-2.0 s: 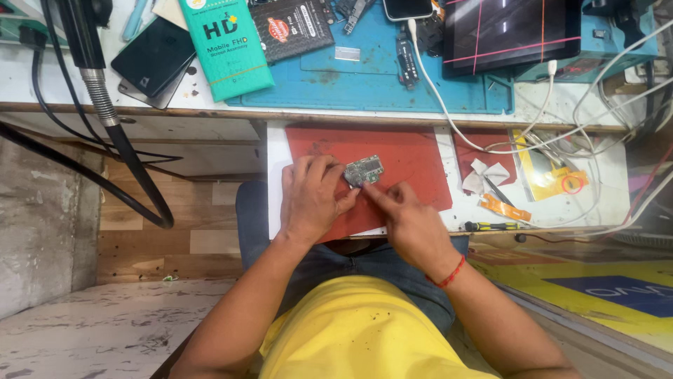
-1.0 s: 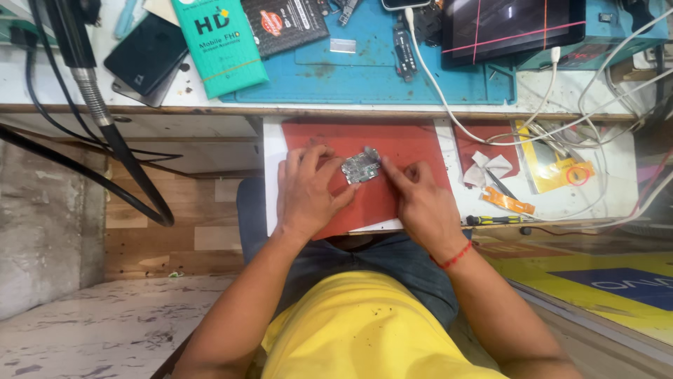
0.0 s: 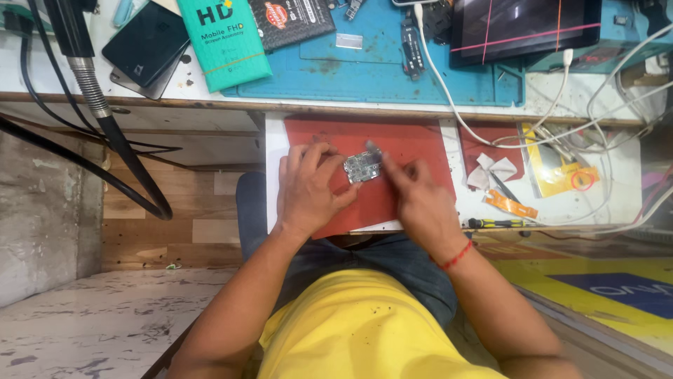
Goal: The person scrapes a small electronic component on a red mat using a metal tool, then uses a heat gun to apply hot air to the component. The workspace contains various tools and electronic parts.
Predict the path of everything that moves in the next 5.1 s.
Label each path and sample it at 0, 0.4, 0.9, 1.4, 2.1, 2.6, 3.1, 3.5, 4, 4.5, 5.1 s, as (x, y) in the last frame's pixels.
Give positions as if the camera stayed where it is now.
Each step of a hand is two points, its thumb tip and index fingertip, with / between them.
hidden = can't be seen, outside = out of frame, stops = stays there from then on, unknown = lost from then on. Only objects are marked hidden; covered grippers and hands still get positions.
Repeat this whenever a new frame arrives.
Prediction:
small grey scrubbing tool: (379, 154) (377, 171) (379, 149) (379, 151) (375, 155) (382, 168) (365, 178) (363, 168) (381, 161) (372, 168) (371, 158)
right hand: (409, 194)/(387, 159) (404, 198)/(379, 171) (409, 188)/(388, 156) (408, 192)/(389, 158) (406, 197)/(384, 162) (410, 205)/(387, 168) (397, 204)/(370, 177) (399, 206)/(372, 172) (410, 203)/(387, 165) (400, 208)/(378, 170) (398, 200)/(376, 164)

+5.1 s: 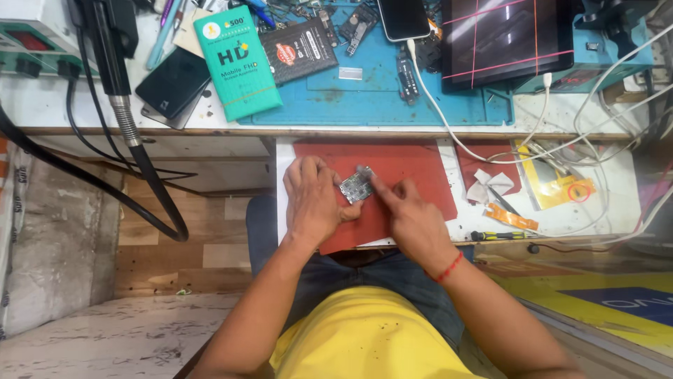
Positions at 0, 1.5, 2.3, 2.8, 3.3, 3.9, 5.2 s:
small grey scrubbing tool: (369, 176) (373, 177) (353, 199) (355, 195) (362, 190) (355, 194) (369, 181)
right hand: (396, 214)/(374, 181) (408, 211)/(382, 180) (388, 225)/(355, 195) (386, 218)/(360, 191) (392, 214)/(368, 186) (388, 217)/(361, 190) (392, 207)/(370, 185)

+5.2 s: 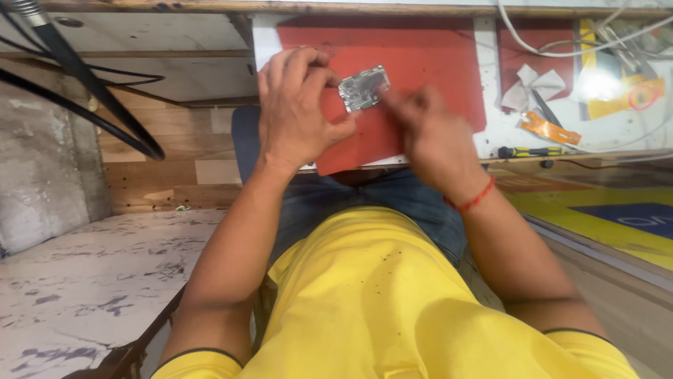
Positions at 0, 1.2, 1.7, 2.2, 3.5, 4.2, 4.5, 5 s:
small grey scrubbing tool: (380, 91) (380, 79) (381, 74) (380, 80) (360, 107) (363, 105) (369, 108) (375, 90)
right hand: (407, 125)/(380, 95) (413, 123)/(387, 85) (414, 120)/(390, 81) (415, 129)/(387, 88) (398, 137)/(365, 102) (406, 135)/(369, 101) (410, 139)/(375, 104) (410, 127)/(378, 90)

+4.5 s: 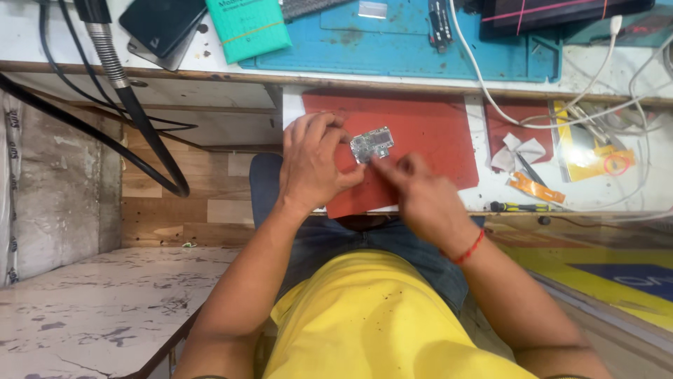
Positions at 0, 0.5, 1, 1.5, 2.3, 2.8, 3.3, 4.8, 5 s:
small grey scrubbing tool: (370, 158) (376, 144) (376, 131) (364, 146) (357, 143) (381, 137) (385, 138) (380, 136) (387, 127)
right hand: (405, 186)/(375, 155) (406, 176)/(379, 143) (406, 171)/(385, 138) (399, 179)/(369, 144) (390, 184)/(367, 150) (406, 173)/(385, 141) (414, 180)/(392, 142) (408, 178)/(387, 138) (417, 175)/(398, 137)

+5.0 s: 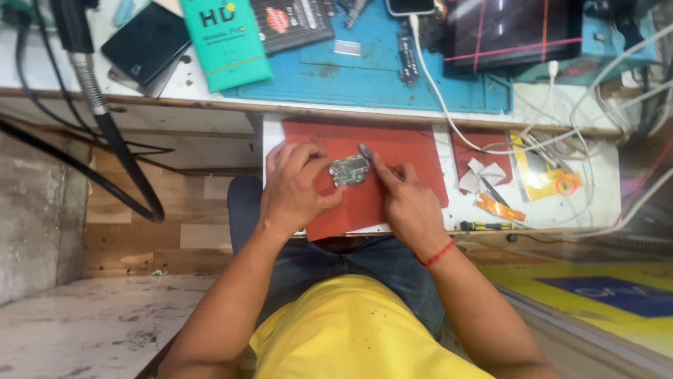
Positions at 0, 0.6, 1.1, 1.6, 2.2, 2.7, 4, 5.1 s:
small grey scrubbing tool: (369, 155) (346, 184) (345, 184) (350, 182) (359, 177) (350, 179) (363, 175) (359, 178)
right hand: (398, 200)/(379, 164) (377, 210)/(350, 183) (377, 210)/(351, 181) (381, 212)/(354, 181) (388, 201)/(361, 173) (383, 208)/(359, 183) (389, 204)/(367, 175) (388, 209)/(364, 176)

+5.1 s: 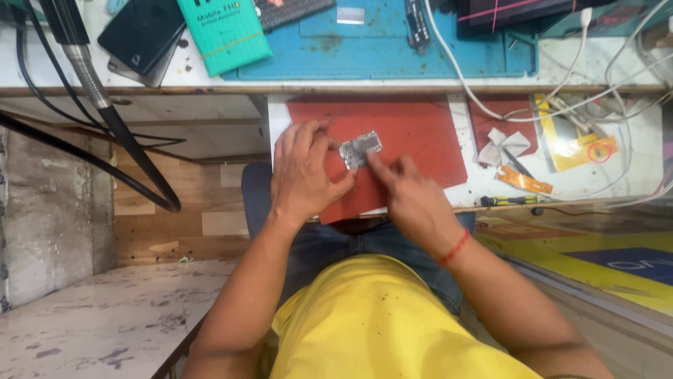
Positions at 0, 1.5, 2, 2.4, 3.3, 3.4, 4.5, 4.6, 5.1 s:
small grey scrubbing tool: (365, 154) (370, 138) (372, 144) (356, 164) (372, 137) (352, 163) (353, 156) (360, 167) (359, 162)
right hand: (396, 185)/(370, 152) (400, 179)/(380, 142) (402, 181)/(378, 148) (390, 193)/(360, 161) (399, 182)/(373, 146) (387, 188)/(358, 159) (392, 190)/(358, 155) (385, 189)/(359, 156) (398, 196)/(369, 162)

